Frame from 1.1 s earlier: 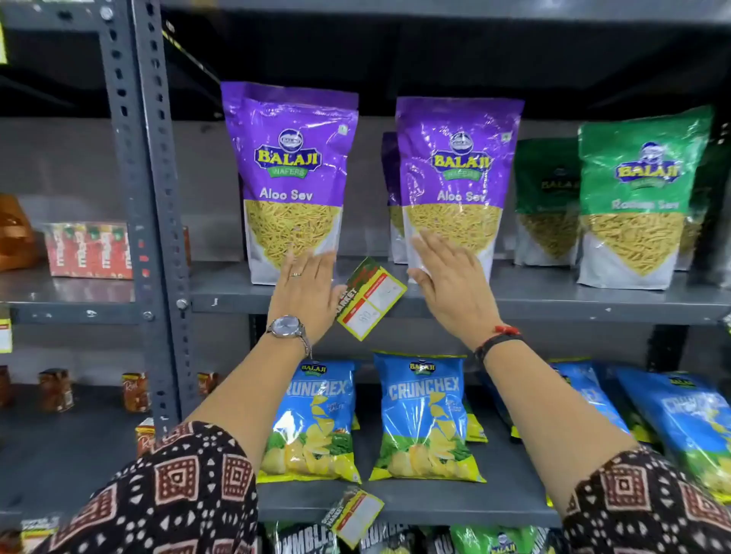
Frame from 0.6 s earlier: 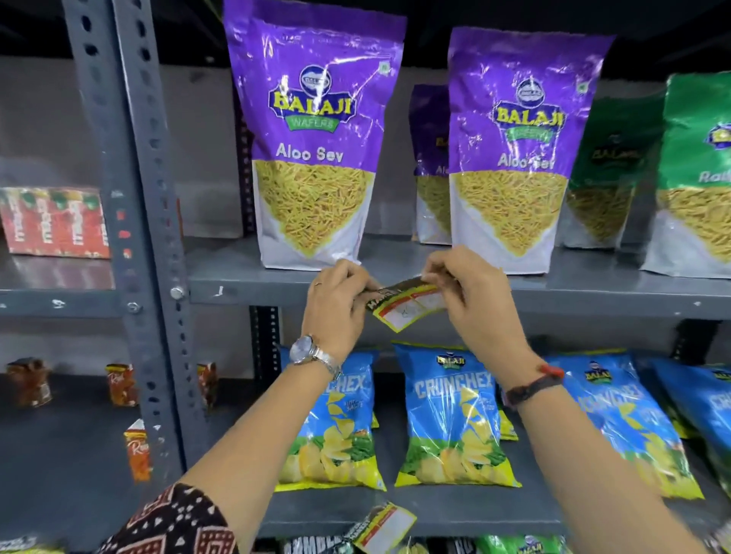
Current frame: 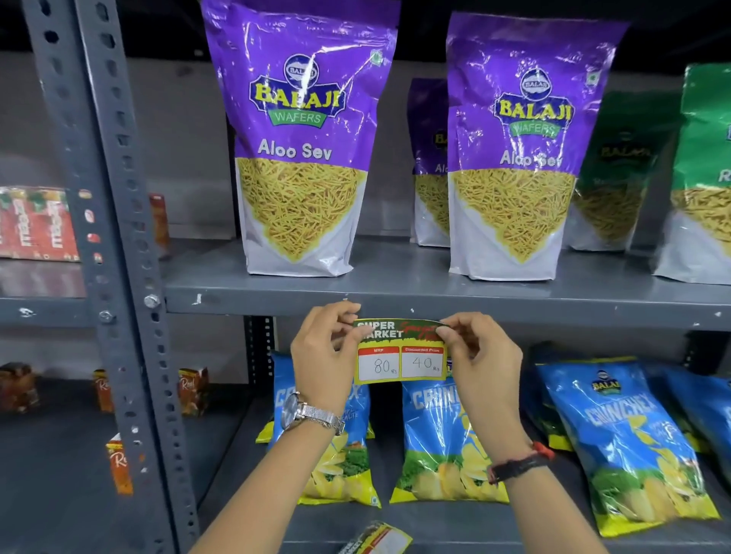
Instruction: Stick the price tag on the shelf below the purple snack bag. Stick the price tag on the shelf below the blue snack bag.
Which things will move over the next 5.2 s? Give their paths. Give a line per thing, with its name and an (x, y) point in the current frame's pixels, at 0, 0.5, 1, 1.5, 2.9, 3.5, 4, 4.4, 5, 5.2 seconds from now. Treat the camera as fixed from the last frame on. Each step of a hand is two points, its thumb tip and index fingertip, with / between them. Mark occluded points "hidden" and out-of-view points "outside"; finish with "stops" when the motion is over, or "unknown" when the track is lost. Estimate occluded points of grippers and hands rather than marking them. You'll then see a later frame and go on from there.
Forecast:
yellow-bordered supermarket price tag: (400, 350) (400, 334) (401, 327) (403, 335) (403, 335) (403, 335) (403, 335) (403, 335) hidden hidden
yellow-bordered supermarket price tag: (378, 540) (378, 540) (378, 540) (378, 540) outside outside outside outside hidden hidden
left hand: (363, 327)/(359, 305) (359, 304)/(354, 296) (359, 294)/(352, 286) (323, 406)/(319, 405) outside (337, 549)/(336, 537) outside/(339, 543) (541, 547)/(532, 543) outside outside
right hand: (443, 327)/(440, 326) (443, 309)/(440, 311) (441, 299)/(438, 302) (409, 437)/(410, 434) outside (403, 551)/(402, 553) outside outside outside outside

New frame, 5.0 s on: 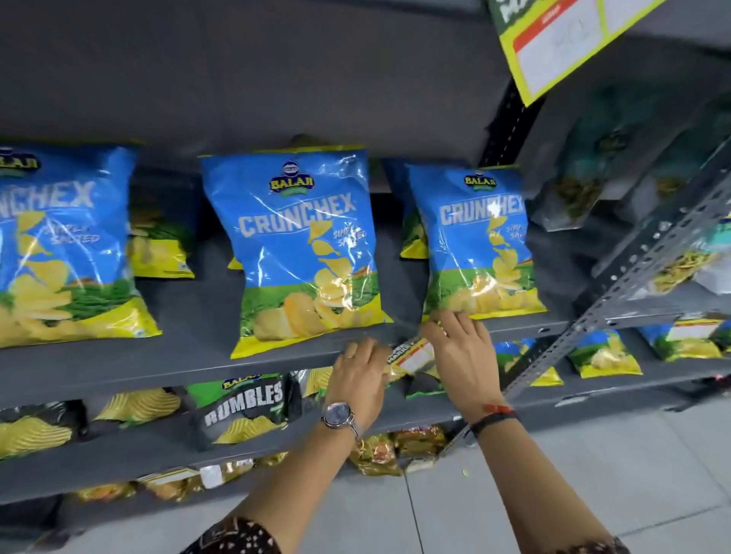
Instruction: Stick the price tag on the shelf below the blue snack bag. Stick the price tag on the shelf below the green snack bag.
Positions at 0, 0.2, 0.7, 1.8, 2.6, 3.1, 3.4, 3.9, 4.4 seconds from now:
yellow-bordered supermarket price tag: (412, 354) (407, 358) (415, 375) (416, 358) (505, 352) (505, 352) hidden hidden hidden
yellow-bordered supermarket price tag: (565, 34) (565, 34) (565, 34) (565, 34) outside (584, 52) (560, 67) (571, 59) (576, 32)
left hand: (377, 377)/(383, 352) (379, 379)/(386, 359) (362, 388)/(389, 370) (378, 353)/(383, 345) outside outside outside/(529, 11) outside outside
right hand: (440, 338)/(428, 332) (444, 356)/(432, 352) (446, 364)/(436, 359) (442, 342)/(445, 341) outside (680, 14)/outside (618, 39)/(654, 2) (633, 19)/outside outside

